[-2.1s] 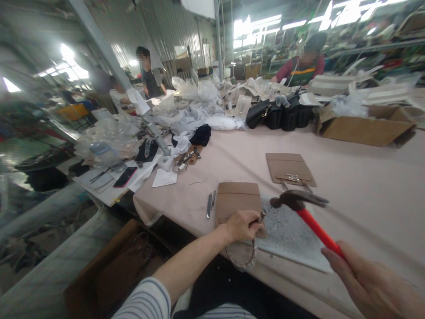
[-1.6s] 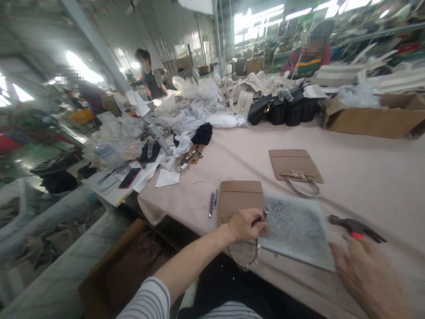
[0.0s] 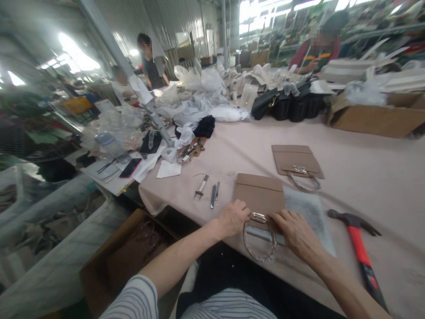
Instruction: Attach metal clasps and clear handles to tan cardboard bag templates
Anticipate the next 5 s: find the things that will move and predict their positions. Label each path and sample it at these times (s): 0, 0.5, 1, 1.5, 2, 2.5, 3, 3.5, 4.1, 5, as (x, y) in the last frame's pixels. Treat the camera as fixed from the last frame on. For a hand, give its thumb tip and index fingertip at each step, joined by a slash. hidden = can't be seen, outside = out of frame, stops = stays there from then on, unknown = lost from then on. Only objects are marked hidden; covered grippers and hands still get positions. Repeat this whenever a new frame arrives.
thick dark metal punch: (213, 196) (213, 196) (213, 196) (213, 196) (217, 190) (226, 189) (245, 199) (247, 200) (250, 201) (255, 206)
left hand: (249, 218)/(246, 217) (243, 222)/(244, 222) (242, 222)/(245, 223) (222, 199)/(224, 197) (213, 202)/(212, 200) (232, 195)/(226, 192) (253, 208)/(248, 202) (253, 211)/(251, 209) (253, 212)/(252, 211) (255, 216)/(255, 213)
right hand: (281, 224)/(270, 220) (277, 225)/(271, 228) (284, 231)/(271, 225) (274, 224)/(270, 214) (276, 224)/(270, 214) (277, 225)/(269, 216) (285, 235)/(282, 226) (287, 239)/(284, 232) (286, 239)/(283, 232) (322, 246)/(321, 239)

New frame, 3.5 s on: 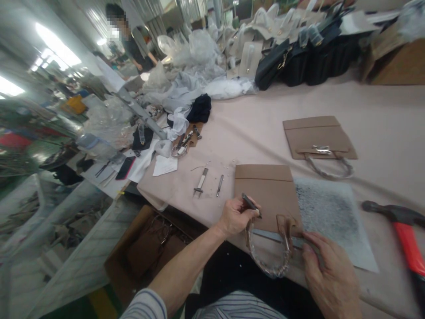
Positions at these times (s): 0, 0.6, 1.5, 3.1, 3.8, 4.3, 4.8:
red-handled claw hammer: (408, 243) (408, 243) (408, 243) (356, 232) (349, 222) (345, 217) (405, 234)
thick dark metal punch: (250, 204) (254, 205) (261, 213) stops
left hand: (260, 212)/(258, 208) (259, 213)/(259, 210) (262, 218)/(262, 214) stops
right hand: (306, 246)/(302, 236) (305, 245)/(301, 236) (357, 259)/(355, 245) (373, 274)/(375, 281) unknown

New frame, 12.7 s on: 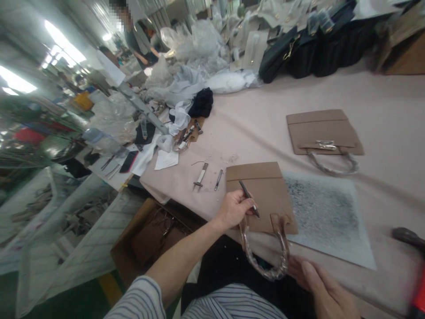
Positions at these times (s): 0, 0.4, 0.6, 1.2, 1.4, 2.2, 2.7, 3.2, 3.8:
tan bag panel with handle: (260, 197) (259, 198) (258, 201) (253, 204) (252, 210) (261, 214) (260, 215) (261, 212) (264, 211)
thick dark metal punch: (248, 198) (246, 197) (249, 200) (248, 201) (250, 209) stops
left hand: (259, 199)/(253, 199) (255, 193)/(250, 197) (256, 199)/(252, 202) (254, 205)/(253, 207) (255, 211)/(253, 213) (255, 205)/(253, 211) (260, 213)/(253, 211) stops
right hand: (300, 261)/(291, 258) (285, 242)/(276, 237) (275, 235)/(263, 238) (271, 243)/(268, 235) (267, 240)/(263, 229) (262, 246)/(267, 221) (262, 246)/(267, 225) (260, 244)/(267, 224) (259, 239)/(269, 218)

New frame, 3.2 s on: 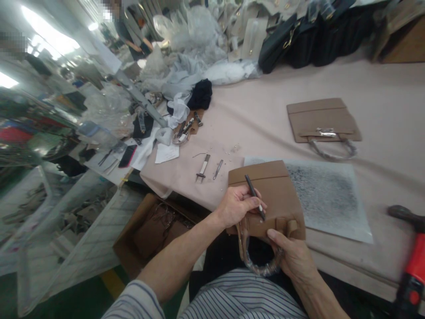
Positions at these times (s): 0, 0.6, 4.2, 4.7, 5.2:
red-handled claw hammer: (416, 253) (416, 253) outside (349, 205) (379, 216)
tan bag panel with handle: (266, 198) (268, 197) (265, 181) stops
thick dark metal punch: (255, 197) (255, 195) (270, 191) stops
left hand: (268, 200)/(259, 198) (267, 199)/(258, 196) (271, 198)/(270, 197) stops
right hand: (267, 226)/(273, 209) (266, 222)/(274, 203) (363, 236)/(366, 245) (355, 238)/(368, 247) unknown

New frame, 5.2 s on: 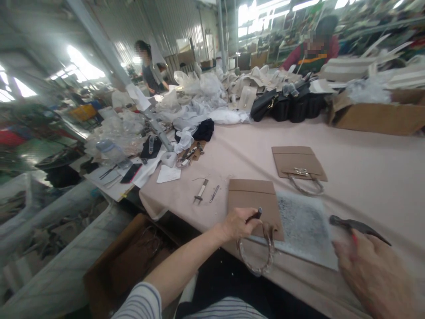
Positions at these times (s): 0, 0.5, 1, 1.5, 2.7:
red-handled claw hammer: (335, 240) (358, 252) stops
thick dark metal punch: (256, 215) (230, 190) (220, 198) (215, 190) hidden
thin silver metal punch: (214, 194) (219, 196) (224, 197) (229, 199) (241, 200)
left hand: (259, 222)/(257, 222) (234, 189)/(232, 191) (223, 200)/(223, 203) (231, 199)/(230, 198) (244, 199)/(239, 191)

